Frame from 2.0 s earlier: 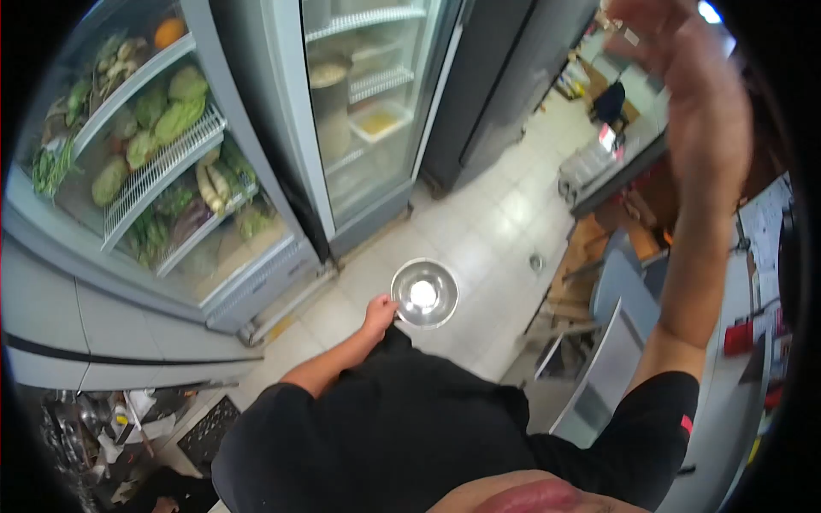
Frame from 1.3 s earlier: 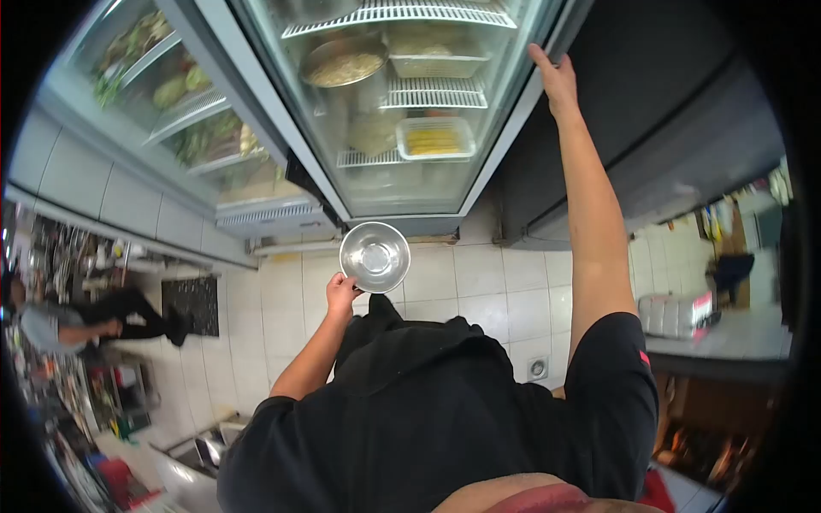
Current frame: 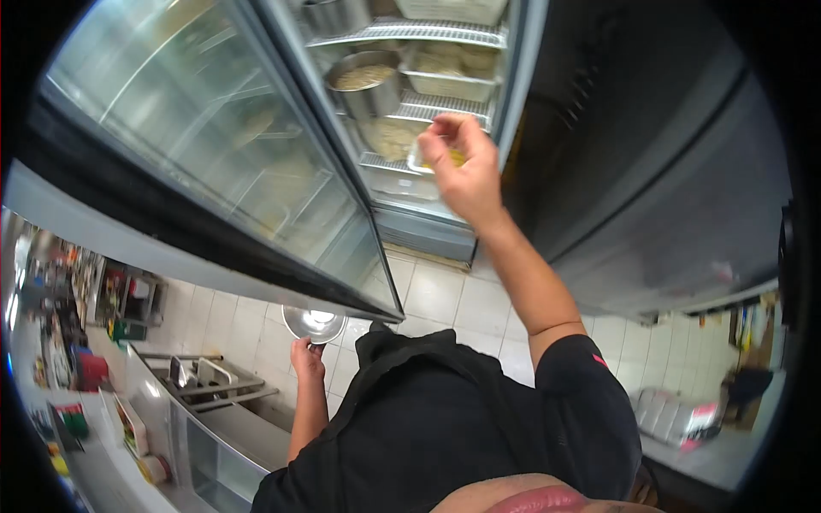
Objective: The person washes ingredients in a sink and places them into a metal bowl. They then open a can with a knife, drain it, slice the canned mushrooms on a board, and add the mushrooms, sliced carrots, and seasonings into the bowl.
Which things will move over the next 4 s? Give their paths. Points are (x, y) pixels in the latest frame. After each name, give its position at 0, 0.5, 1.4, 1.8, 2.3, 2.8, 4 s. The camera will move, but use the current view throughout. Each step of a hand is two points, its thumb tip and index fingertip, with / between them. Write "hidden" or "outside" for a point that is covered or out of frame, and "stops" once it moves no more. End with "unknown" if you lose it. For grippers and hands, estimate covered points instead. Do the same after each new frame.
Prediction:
shallow steel bowl: (314, 319) (249, 333) (298, 296) (307, 239) (290, 241) (273, 269) (266, 397)
small steel pot: hidden outside outside outside (300, 20) (252, 135) (190, 331)
large steel pot: (336, 15) (336, 15) (336, 9) (329, 5) (305, 24) (262, 138) (199, 339)
pale seafood pieces: hidden hidden hidden hidden (317, 21) (264, 131) hidden
left hand: (306, 338)/(304, 338) (255, 349)/(254, 349) (295, 320)/(295, 317) (298, 264)/(297, 263) (282, 266)/(282, 263) (267, 293)/(267, 291) (285, 412)/(283, 412)
right hand: (415, 141)/(433, 122) outside outside (342, 11)/(341, 7) (330, 41)/(324, 40) (286, 154)/(273, 148) (215, 325)/(211, 325)

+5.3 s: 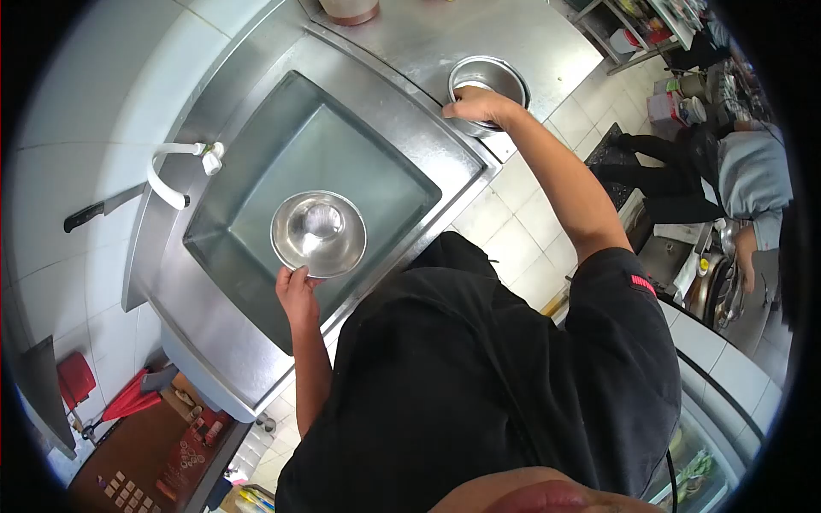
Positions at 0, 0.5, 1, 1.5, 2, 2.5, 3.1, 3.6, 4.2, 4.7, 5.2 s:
shallow steel bowl: (318, 233) (324, 228) (320, 244) (319, 250) (322, 248) (298, 274) (288, 287) (287, 270) (311, 238) (378, 172) (392, 156)
small steel pot: (486, 87) (502, 101) (502, 101) (502, 101) (502, 101) (502, 101) (502, 101) (502, 101) (507, 101) (498, 89) (549, 16)
large steel pot: (486, 97) (497, 106) (497, 106) (497, 106) (497, 106) (497, 106) (497, 106) (497, 106) (494, 108) (488, 95) (499, 65)
pale seafood pieces: hidden hidden hidden hidden (469, 85) (365, 186) (229, 170) (277, 244) (320, 249) (390, 180) (403, 163)
left hand: (302, 267)/(302, 258) (306, 262)/(307, 253) (305, 276)/(306, 267) (305, 281)/(305, 274) (306, 281)/(306, 272) (293, 309)/(292, 301) (287, 319)/(287, 314) (284, 300)/(285, 297) (299, 269)/(300, 267) (359, 208)/(359, 205) (373, 189)/(374, 187)
right hand: (443, 115)/(455, 101) (461, 140)/(478, 121) (481, 141)/(477, 124) (478, 134)/(481, 123) (457, 90)/(476, 95) (357, 191)/(366, 189) (237, 177)/(232, 183) (277, 240)/(274, 235) (524, 101)/(541, 86) (524, 71)/(524, 65) (574, 25)/(570, 28)

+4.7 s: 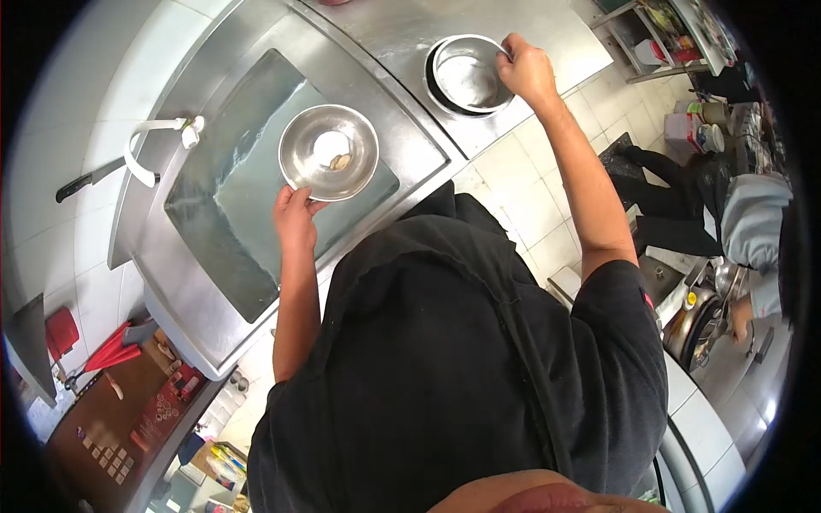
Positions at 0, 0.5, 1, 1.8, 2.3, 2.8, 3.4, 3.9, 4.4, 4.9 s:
shallow steel bowl: (328, 153) (345, 137) (335, 145) (282, 189) (245, 250) (238, 245) (234, 233) (242, 232) (253, 216) (260, 211)
small steel pot: (471, 73) (548, 0) (520, 7) stops
large steel pot: (463, 78) (463, 51) stops
pale seafood pieces: (340, 162) (355, 145) (346, 154) (293, 193) (256, 250) (249, 248) (246, 239) (254, 237) (266, 220) (274, 215)
handful of dark seafood pieces: hidden (480, 54) (463, 45) (418, 32) (340, 152) (251, 90) (242, 236) (250, 232) (258, 217) (264, 212)
left hand: (306, 188)/(306, 185) (320, 169)/(321, 167) (314, 179)/(315, 176) (271, 226)/(272, 221) (250, 281)/(250, 282) (243, 274)/(243, 274) (241, 261)/(242, 263) (246, 260)/(246, 260) (250, 247)/(250, 248) (253, 243)/(254, 241)
right hand: (502, 55)/(504, 48) (578, 13)/(573, 16) (468, 51)/(467, 26) (406, 40)/(399, 31) (331, 156)/(332, 152) (250, 109)/(240, 104) (214, 194)/(215, 186) (302, 176)/(297, 161) (473, 39)/(478, 35) (466, 39)/(466, 36)

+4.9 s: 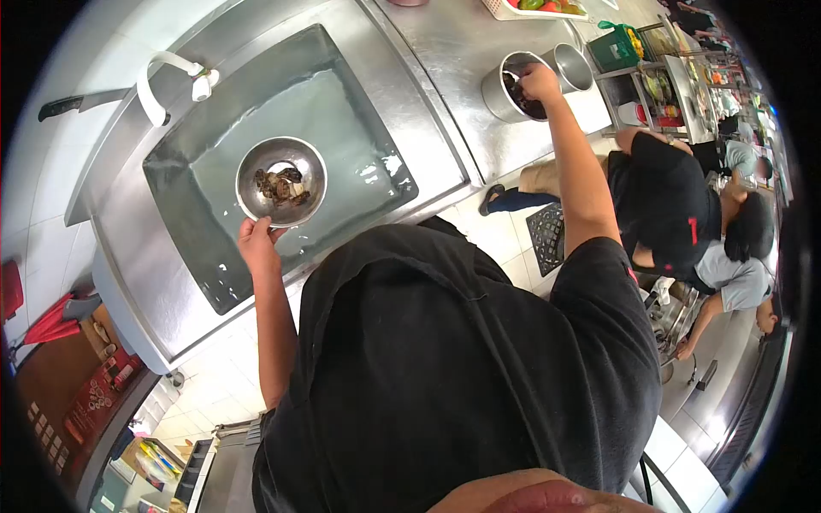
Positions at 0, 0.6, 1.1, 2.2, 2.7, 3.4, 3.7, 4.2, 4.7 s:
shallow steel bowl: (281, 182) (275, 186) (258, 203) (330, 153) (415, 128) (406, 89) (448, 67) (577, 55) (620, 53)
small steel pot: (570, 68) (570, 68) (570, 68) (570, 68) (580, 65) (524, 103) (559, 97) (639, 91) (663, 91)
large steel pot: (517, 87) (517, 87) (517, 87) (517, 87) (517, 87) (517, 87) (549, 94) (629, 88) (659, 90)
pale seafood pieces: (296, 191) (289, 196) (272, 213) (345, 165) hidden hidden hidden hidden hidden
handful of dark seafood pieces: (278, 186) (271, 193) (254, 211) (328, 156) (418, 133) (409, 95) (452, 74) (579, 61) (621, 56)
small dark seafood piece: (518, 87) (354, 170) (329, 80) hidden hidden hidden hidden hidden hidden
left hand: (265, 218)/(265, 215) (263, 222)/(263, 221) (252, 237)/(253, 240) (308, 189)/(306, 187) (396, 158)/(395, 152) (388, 115)/(385, 111) (439, 90)/(429, 83) (574, 68)/(571, 62) (613, 55)/(613, 53)
right hand: (524, 77)/(522, 74) (363, 170)/(356, 165) (333, 73)/(329, 69) (566, 106)/(589, 95) (583, 99)/(586, 96) (542, 146)/(549, 127) (565, 127)/(574, 116) (637, 112)/(643, 110) (660, 102)/(666, 105)

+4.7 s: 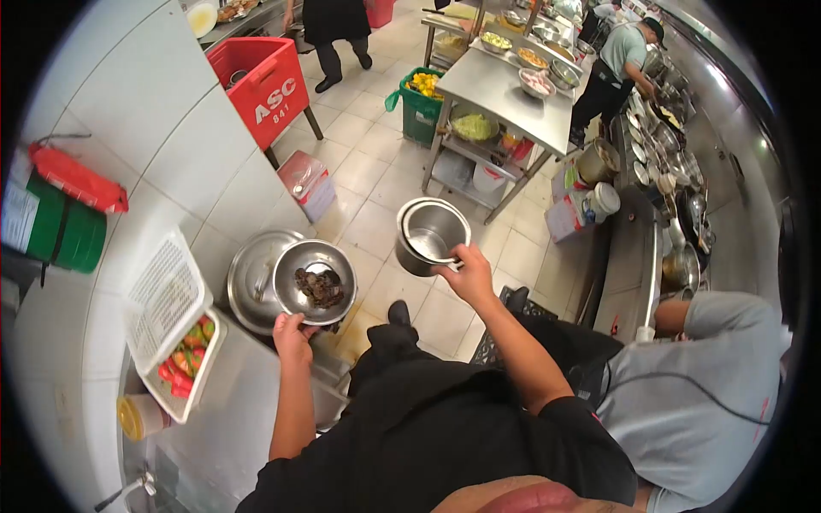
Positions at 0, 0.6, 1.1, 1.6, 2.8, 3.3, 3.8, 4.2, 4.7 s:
shallow steel bowl: (314, 282) (352, 112) (370, 59) (362, 35) outside outside (479, 0) stops
small steel pot: (435, 232) (502, 148) (468, 54) (441, 41) (493, 5) (493, 7) (493, 7) (493, 7) hidden
large steel pot: (427, 239) (483, 150) (457, 55) (434, 38) (487, 6) (485, 7) (485, 7) (485, 7) hidden
handful of dark seafood pieces: (318, 286) (349, 111) (369, 57) (361, 33) outside outside outside outside hidden
left hand: (300, 314)/(297, 313) (337, 147)/(335, 148) (353, 87)/(352, 88) (346, 55)/(344, 55) (371, 0)/outside outside (370, 2)/(367, 5) (342, 20)/(341, 20) outside
right hand: (436, 270)/(453, 258) (492, 163)/(502, 164) (460, 62)/(470, 61) (434, 42)/(441, 39) (477, 0)/(487, 3) outside (473, 8)/(475, 11) outside (409, 2)/(411, 5)

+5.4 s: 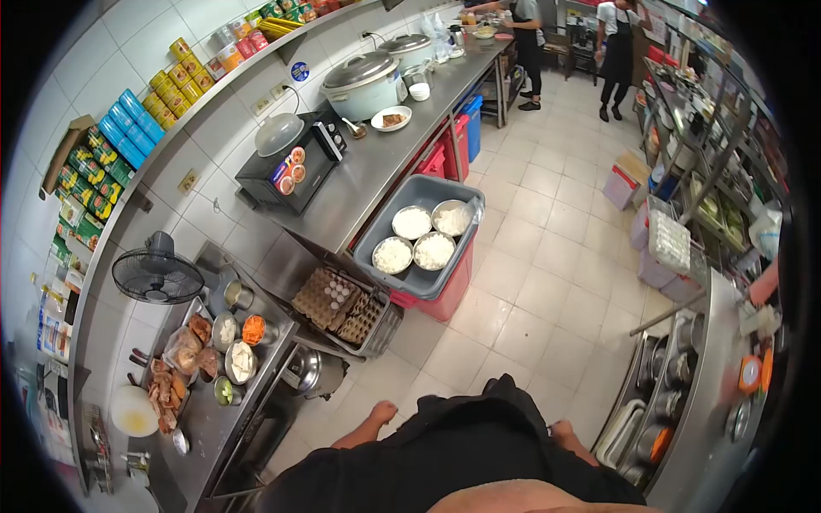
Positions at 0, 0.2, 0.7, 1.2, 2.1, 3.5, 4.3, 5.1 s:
green-labelled can: hidden hidden hidden hidden hidden hidden (401, 79) (568, 233)
left hand: (398, 407)/(395, 413) (425, 356)/(425, 360) (494, 242)/(493, 243) (497, 167)/(496, 169) (456, 145)/(455, 148) (525, 184)/(528, 187) (506, 157)/(508, 165) (557, 214)/(571, 243)
right hand: (551, 426)/(550, 431) (563, 341)/(564, 345) (563, 271)/(567, 276) (586, 229)/(587, 233) (411, 19)/(407, 16) (283, 3)/outside (410, 81)/(394, 77) (568, 226)/(557, 230)

